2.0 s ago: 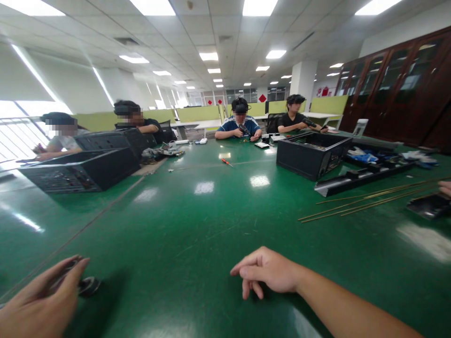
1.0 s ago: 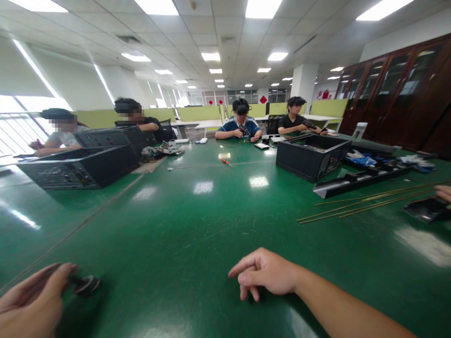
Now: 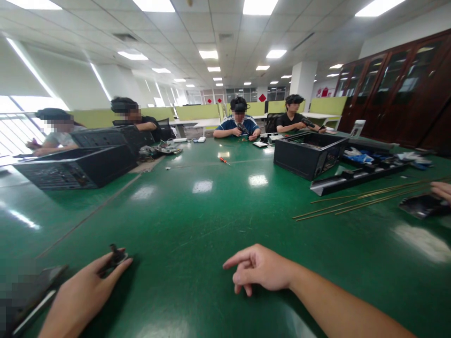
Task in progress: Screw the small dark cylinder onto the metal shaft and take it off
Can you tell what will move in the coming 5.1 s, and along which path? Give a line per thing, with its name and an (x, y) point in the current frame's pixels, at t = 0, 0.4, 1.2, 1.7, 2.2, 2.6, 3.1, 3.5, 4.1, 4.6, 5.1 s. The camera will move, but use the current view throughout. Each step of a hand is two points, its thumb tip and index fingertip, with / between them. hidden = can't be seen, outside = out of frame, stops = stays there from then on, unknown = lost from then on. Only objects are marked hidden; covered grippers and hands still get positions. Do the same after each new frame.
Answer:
small dark cylinder: (195, 256) (222, 249) (232, 255) (232, 258) (232, 255) (231, 256) (232, 255) (231, 254) (231, 254) stops
threaded metal shaft: (204, 249) (236, 242) (249, 251) (250, 252) (250, 251) (249, 251) (249, 250) (249, 250) stops
right hand: (233, 284)/(223, 270) (246, 245)/(243, 220) (242, 257)/(241, 256) (241, 258)/(239, 259) (242, 257)/(239, 256) (243, 258)/(239, 257) (243, 257)/(240, 256) stops

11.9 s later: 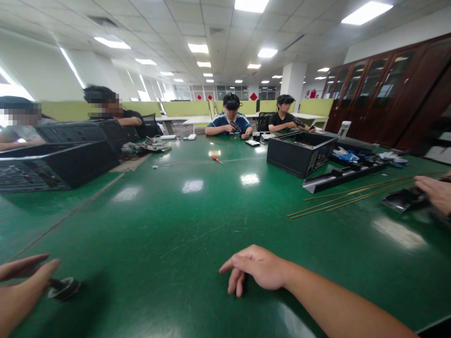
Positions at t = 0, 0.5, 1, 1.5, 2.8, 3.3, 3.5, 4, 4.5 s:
small dark cylinder: hidden hidden (127, 254) (224, 258) (224, 264) stops
threaded metal shaft: hidden hidden (142, 244) (233, 257) (242, 258) stops
right hand: (230, 257)/(218, 277) (229, 262)/(218, 279) (226, 272)/(219, 276) (236, 258)/(235, 259) (237, 267)/(232, 266) stops

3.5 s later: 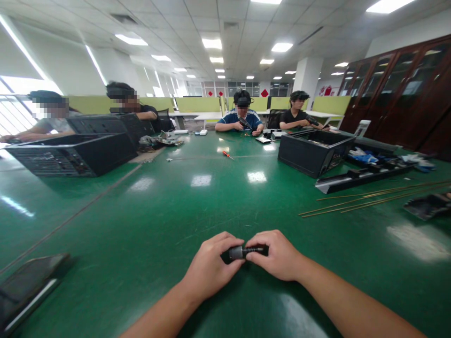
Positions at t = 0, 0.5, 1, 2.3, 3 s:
left hand: (241, 258)/(246, 247) (241, 257)/(245, 247) (240, 256)/(245, 246) (236, 253)/(242, 242) (234, 252)/(239, 239)

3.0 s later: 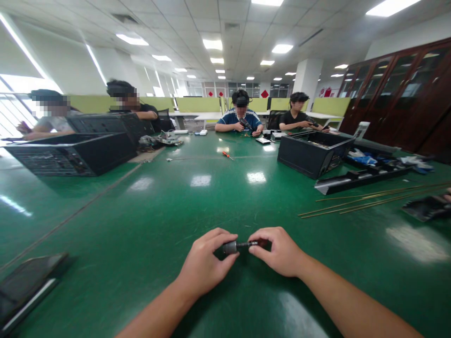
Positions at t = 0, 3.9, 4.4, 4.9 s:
small dark cylinder: (229, 248) (76, 289) hidden hidden
threaded metal shaft: (247, 244) (59, 285) hidden hidden
right hand: (251, 250)/(247, 248) (255, 288)/(238, 276) (256, 291)/(237, 276) (251, 289)/(235, 269)

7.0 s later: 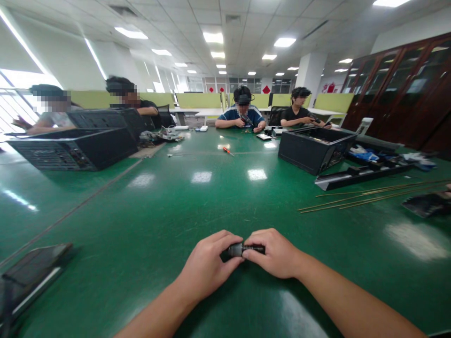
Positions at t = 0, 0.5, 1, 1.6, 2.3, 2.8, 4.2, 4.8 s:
small dark cylinder: (235, 250) (235, 249) (235, 248) (233, 248) (233, 248) (232, 246) (228, 243) (228, 241)
threaded metal shaft: (252, 247) (252, 247) (253, 245) (251, 245) (251, 244) (250, 243) (247, 240) (247, 238)
left hand: (242, 257)/(245, 246) (241, 256)/(244, 245) (240, 253)/(243, 242) (240, 255)/(242, 243) (239, 254)/(241, 242) (238, 251)/(240, 240) (235, 250)/(236, 235) (234, 249)/(235, 233)
right hand: (245, 256)/(244, 258) (245, 254)/(244, 256) (246, 252)/(245, 254) (247, 252)/(244, 251) (249, 252)/(246, 250) (250, 250)/(248, 249) (253, 245)/(251, 245) (253, 244)/(251, 245)

